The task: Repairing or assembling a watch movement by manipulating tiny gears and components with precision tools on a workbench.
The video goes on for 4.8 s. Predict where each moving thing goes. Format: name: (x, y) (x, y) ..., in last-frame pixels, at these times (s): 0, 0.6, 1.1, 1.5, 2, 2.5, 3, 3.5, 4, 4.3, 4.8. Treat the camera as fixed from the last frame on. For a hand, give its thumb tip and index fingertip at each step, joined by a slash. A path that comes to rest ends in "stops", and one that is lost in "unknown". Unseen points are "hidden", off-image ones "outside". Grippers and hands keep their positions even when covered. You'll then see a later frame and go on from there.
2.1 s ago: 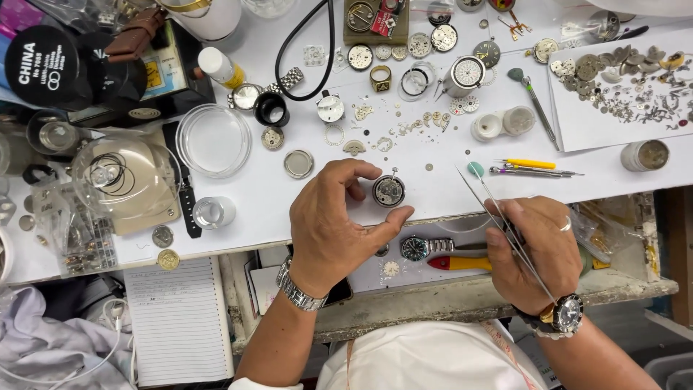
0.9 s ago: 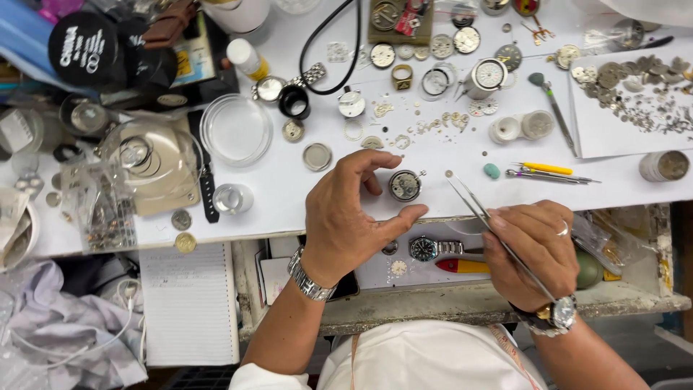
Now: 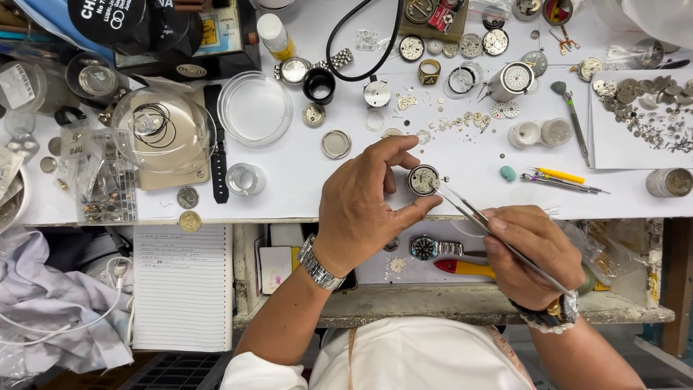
steel tweezers: (502, 238) (493, 241) (497, 245) (616, 199) (608, 210) (509, 250) (514, 231) (512, 235) (510, 236) stops
purple-banded precision screwdriver: (558, 182) (558, 182) (558, 182) (558, 182) (554, 196) (448, 246) (387, 184) (395, 185) stops
left hand: (438, 197)/(410, 142) (440, 195)/(410, 143) (445, 201)/(409, 141) (436, 234)/(398, 180) (491, 313)/(477, 288) (453, 255)/(460, 237) (403, 187)/(400, 174) (412, 187)/(409, 173) stops
right hand: (488, 237)/(494, 225) (480, 239)/(484, 229) (492, 243)/(493, 232) (579, 199)/(588, 188) (579, 210)/(578, 188) (485, 264)/(485, 240) (489, 216)/(496, 202) (485, 220)/(488, 209) stops

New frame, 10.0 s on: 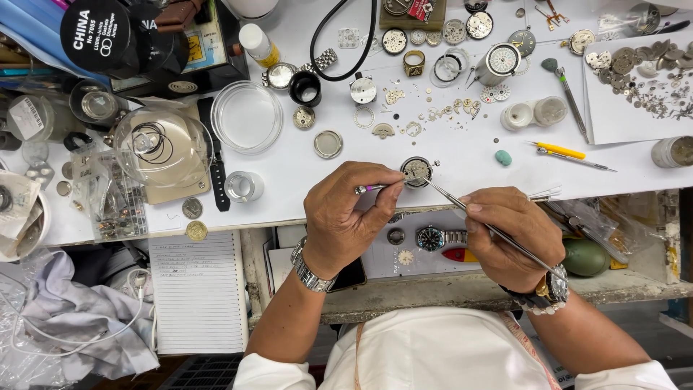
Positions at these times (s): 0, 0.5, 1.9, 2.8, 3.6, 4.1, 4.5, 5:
steel tweezers: (495, 229) (491, 230) (558, 208) (468, 174) (507, 197) (501, 219) (496, 224) (494, 224)
purple-banded precision screwdriver: (384, 185) (384, 184) (380, 158) (377, 162) stops
left hand: (397, 185)/(396, 175) (398, 184)/(397, 175) (426, 198)/(389, 173) (419, 185)/(380, 180) (433, 187)/(392, 159) stops
right hand: (471, 211)/(471, 211) (466, 214)/(468, 211) (529, 184)/(538, 176) (448, 163)/(450, 158) (484, 186)/(489, 179) (484, 214)/(491, 201) (479, 212)/(481, 210) (480, 209)/(480, 209)

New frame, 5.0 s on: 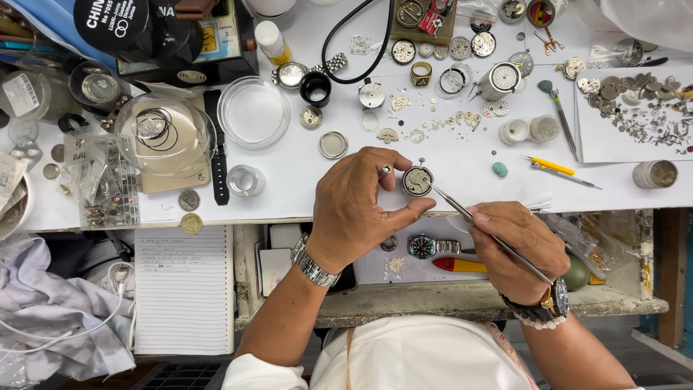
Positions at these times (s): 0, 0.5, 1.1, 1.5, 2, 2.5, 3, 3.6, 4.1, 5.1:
steel tweezers: (491, 234) (489, 232) (632, 239) (590, 197) (585, 200) stops
purple-banded precision screwdriver: (386, 170) (385, 170) (331, 172) (379, 189) (466, 224) (462, 181) (446, 180) stops
left hand: (431, 197)/(400, 165) (433, 198)/(400, 165) (339, 179)/(363, 183) (392, 192)/(370, 171) (486, 262)/(458, 214) (430, 196)/(386, 160) (427, 197)/(385, 163) stops
right hand: (476, 220)/(477, 220) (474, 223)/(476, 221) (667, 247)/(622, 223) (572, 189)/(579, 180) (473, 236)/(502, 209) (455, 183)/(496, 165) (444, 175)/(477, 165) (440, 176)/(466, 166) (440, 177)/(464, 167) (436, 179)/(460, 171)

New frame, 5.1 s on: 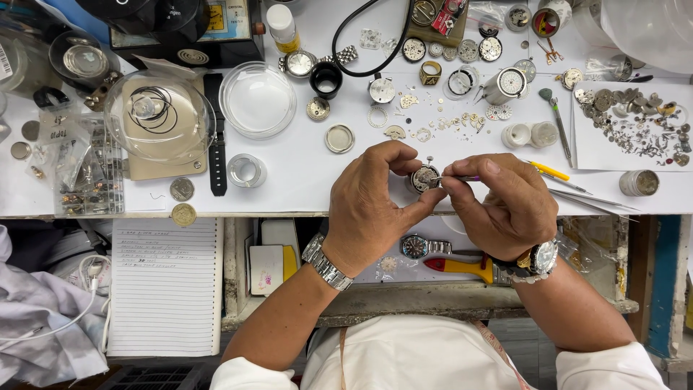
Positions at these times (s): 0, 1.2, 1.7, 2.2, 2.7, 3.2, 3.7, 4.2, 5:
watch movement in round holder: (426, 179) (424, 178) (424, 178) (424, 179) (424, 179) (424, 179) (426, 179) (435, 177) (439, 173)
steel tweezers: (585, 197) (585, 197) (585, 197) (585, 197) (585, 197) (585, 197) hidden hidden (604, 237)
purple-banded precision screwdriver: (463, 178) (455, 173) (457, 173) (452, 175) (456, 173) (455, 174) (548, 166) (537, 187) (558, 186)
left hand: (440, 189)/(406, 158) (440, 193)/(407, 156) (440, 193)/(408, 157) (441, 194)/(407, 157) (441, 194)/(409, 157) (441, 194)/(410, 157) (430, 198)/(427, 134) (443, 200)/(422, 113) (450, 194)/(432, 101)
right hand: (451, 175)/(486, 166) (465, 166)/(473, 156) (462, 167)/(470, 153) (458, 168)/(467, 160) (465, 168)/(471, 154) (466, 166)/(469, 157) (522, 170)/(554, 156) (559, 197)/(564, 191) (569, 215)/(574, 202)

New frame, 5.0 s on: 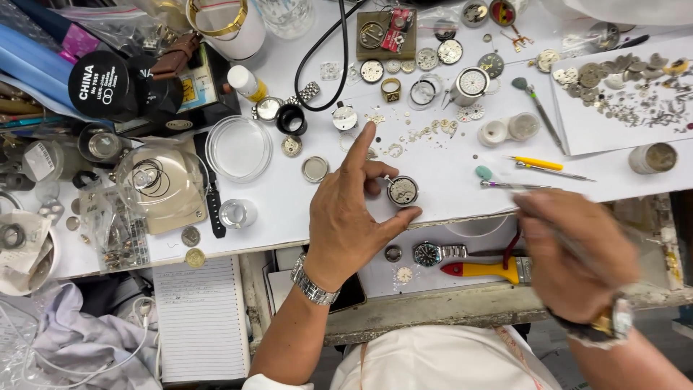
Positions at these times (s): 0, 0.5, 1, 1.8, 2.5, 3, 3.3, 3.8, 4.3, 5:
steel tweezers: (565, 241) (461, 196) (467, 193) (441, 204) (450, 197) (466, 204) (519, 228) (521, 275) (437, 280) (398, 257)
green rubber air blower: (582, 267) (582, 267) (582, 267) (582, 267) (582, 267) (582, 267) (582, 267) (582, 267) (582, 267) (601, 234)
left hand: (417, 209)/(368, 130) (412, 209)/(362, 132) (412, 208)/(364, 133) (410, 209)/(364, 133) (412, 211)/(363, 134) (413, 212)/(358, 132) (418, 212)/(355, 132) (479, 246)/(488, 244) (439, 247)/(441, 238) (426, 233)/(418, 225)
right hand: (541, 216)/(543, 202) (449, 183)/(449, 182) (453, 182)/(455, 177) (438, 203)/(432, 193) (442, 189)/(443, 183) (457, 192)/(459, 190) (501, 212)/(501, 210) (494, 248)/(502, 257) (501, 268)/(508, 259) (642, 243)/(609, 213)

